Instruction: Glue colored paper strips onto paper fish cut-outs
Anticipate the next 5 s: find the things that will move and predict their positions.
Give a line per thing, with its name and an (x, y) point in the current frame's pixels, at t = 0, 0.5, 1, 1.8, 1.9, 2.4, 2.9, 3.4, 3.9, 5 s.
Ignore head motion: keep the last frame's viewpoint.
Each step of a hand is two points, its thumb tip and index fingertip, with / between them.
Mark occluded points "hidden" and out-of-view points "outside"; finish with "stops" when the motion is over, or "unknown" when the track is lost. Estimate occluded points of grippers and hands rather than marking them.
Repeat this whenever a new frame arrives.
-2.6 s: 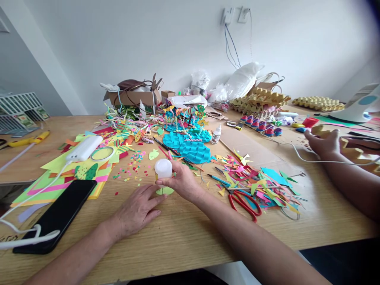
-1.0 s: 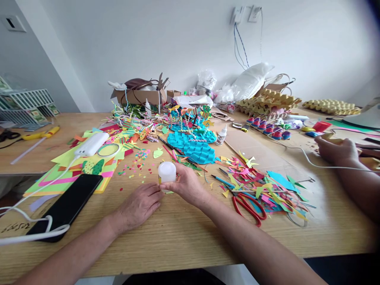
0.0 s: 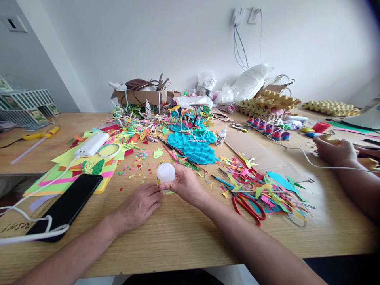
white glue bottle with yellow label: (166, 175) (168, 174) (167, 174) (171, 171) (170, 171) (170, 170) (169, 168) (168, 168) (169, 168) (169, 171)
right hand: (158, 186)/(163, 179) (158, 186)/(164, 178) (159, 185)/(164, 177) (162, 182)/(165, 172) (161, 182)/(164, 172) (161, 180)/(163, 168) (159, 179)/(163, 168) (159, 179)/(162, 167) (158, 179)/(163, 168) (160, 182)/(162, 171)

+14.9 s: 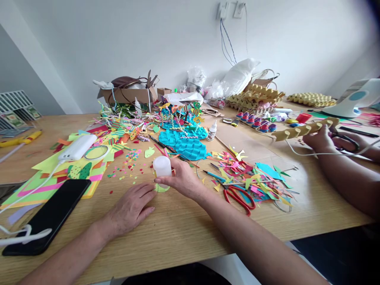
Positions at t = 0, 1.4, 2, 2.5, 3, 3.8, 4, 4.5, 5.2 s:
white glue bottle with yellow label: (162, 169) (164, 164) (163, 165) (161, 165) (161, 164) (157, 171) stops
right hand: (154, 181)/(158, 169) (156, 175)/(160, 166) (156, 176)/(159, 166) (152, 177)/(157, 166) (152, 175)/(158, 166) (147, 184)/(154, 174) stops

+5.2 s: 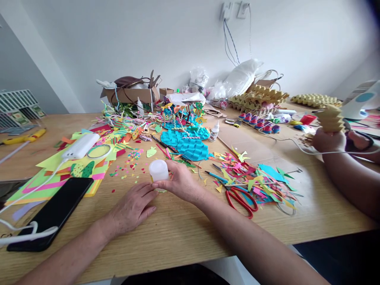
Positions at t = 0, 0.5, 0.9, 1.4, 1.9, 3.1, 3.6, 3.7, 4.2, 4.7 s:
white glue bottle with yellow label: (159, 172) (169, 164) (166, 166) (168, 165) (167, 166) (167, 166) (183, 156) (185, 155) stops
left hand: (153, 205)/(159, 196) (153, 204)/(160, 194) (153, 205)/(159, 195) (152, 204)/(159, 194) (153, 205)/(159, 195) (153, 204)/(159, 194) (152, 204)/(159, 195) (152, 204)/(159, 195) (158, 177)/(159, 163) (178, 162)/(178, 153)
right hand: (151, 185)/(157, 174) (161, 175)/(165, 165) (158, 177)/(162, 166) (160, 178)/(163, 166) (159, 178)/(163, 166) (158, 177)/(162, 166) (178, 155)/(178, 150) (183, 150)/(181, 149) (187, 148)/(185, 149) (184, 151)/(183, 148)

